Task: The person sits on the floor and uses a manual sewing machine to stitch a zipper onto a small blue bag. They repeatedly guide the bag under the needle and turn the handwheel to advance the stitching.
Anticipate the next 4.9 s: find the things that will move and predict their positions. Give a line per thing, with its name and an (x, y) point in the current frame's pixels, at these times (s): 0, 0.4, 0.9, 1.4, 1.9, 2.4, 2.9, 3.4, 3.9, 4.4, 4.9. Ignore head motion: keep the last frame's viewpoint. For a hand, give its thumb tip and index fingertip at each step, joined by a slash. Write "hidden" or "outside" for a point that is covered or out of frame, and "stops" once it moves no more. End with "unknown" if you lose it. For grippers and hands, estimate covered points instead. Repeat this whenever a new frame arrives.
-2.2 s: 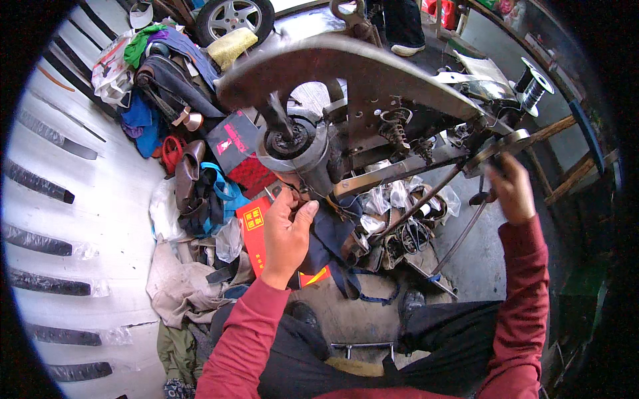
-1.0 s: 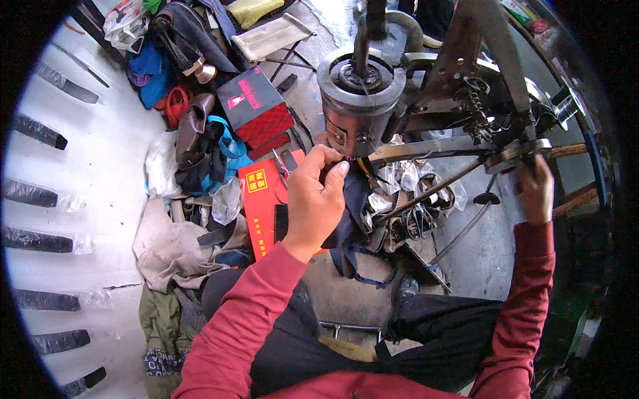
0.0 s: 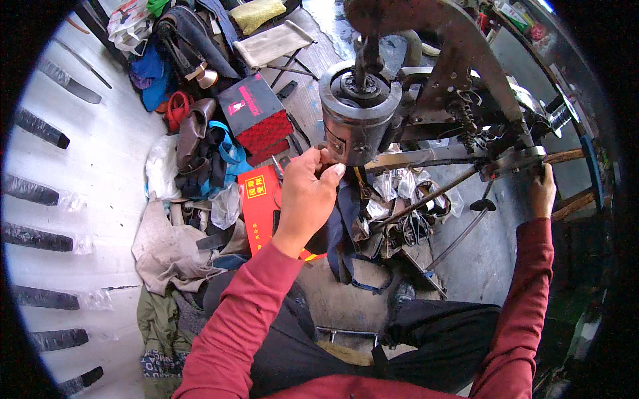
small navy bag with yellow zipper: (341, 211) (338, 214) (340, 211) (344, 216) (340, 212) (338, 219) (329, 215) (330, 222) (331, 233) (330, 232) (334, 224)
large black-handled scissors: (413, 229) (413, 229) (413, 229) (413, 229) (413, 229) (413, 229) (412, 225) (422, 239) (369, 256) (367, 249) (367, 245)
left hand: (339, 169)/(342, 161) (341, 167)/(342, 164) (340, 169)/(343, 160) (336, 171)/(336, 162) (330, 173)/(326, 163) (328, 175)/(327, 158) (313, 189)/(319, 166) (319, 190)/(332, 181) (326, 186)/(336, 180) (323, 185)/(332, 179) (320, 184)/(329, 177)
right hand: (537, 171)/(540, 162) (487, 185)/(487, 185) (454, 173)/(444, 163) (410, 149)/(408, 128) (435, 200)/(433, 156) (438, 197)/(449, 166) (413, 236)/(420, 226) (407, 245)/(419, 253) (401, 257)/(364, 291) (398, 240)/(360, 281) (391, 237)/(354, 278)

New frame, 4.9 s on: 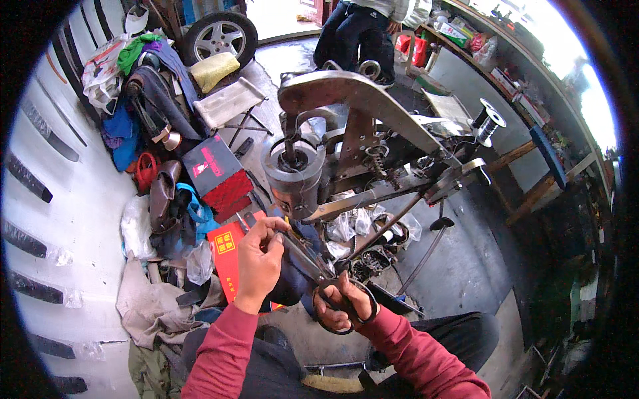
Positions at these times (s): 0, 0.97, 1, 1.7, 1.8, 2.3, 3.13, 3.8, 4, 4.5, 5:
small navy bag with yellow zipper: (297, 267) (294, 262) (293, 263) (290, 263) (289, 263) (292, 263) (324, 361) outside outside outside (397, 394)
large black-handled scissors: (327, 280) (340, 276) (342, 275) (328, 272) (330, 273) (378, 265) (377, 256) stops
left hand: (280, 235)/(286, 228) (277, 237)/(272, 232) (276, 237)/(270, 233) (274, 242)/(264, 238) (271, 243)/(262, 238) (270, 256)/(264, 251) (301, 351)/(292, 354) outside outside outside outside
right hand: (348, 271)/(323, 311) (347, 287)/(336, 303) (347, 286)/(338, 301) (327, 279)/(330, 295) (330, 287)/(334, 299) (370, 279)/(385, 277) (327, 361)/(325, 335) outside outside (398, 392)/(404, 388) outside

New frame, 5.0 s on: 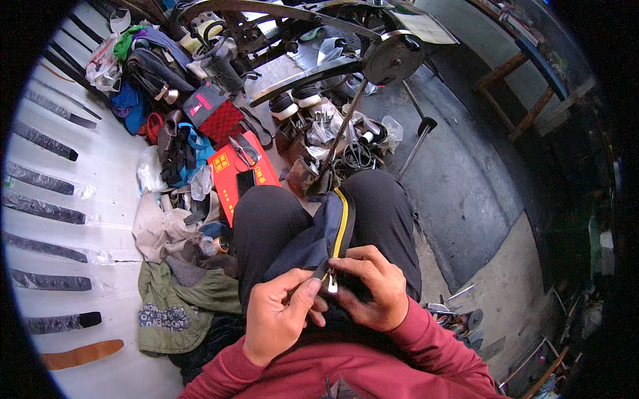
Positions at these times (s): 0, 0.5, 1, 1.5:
left hand: (316, 280)/(326, 284) (315, 286)/(325, 290) (329, 293)/(326, 295) (317, 283)/(317, 300)
right hand: (337, 289)/(336, 260) (341, 264)/(338, 261) (337, 272)/(337, 271) (332, 286)/(336, 273)

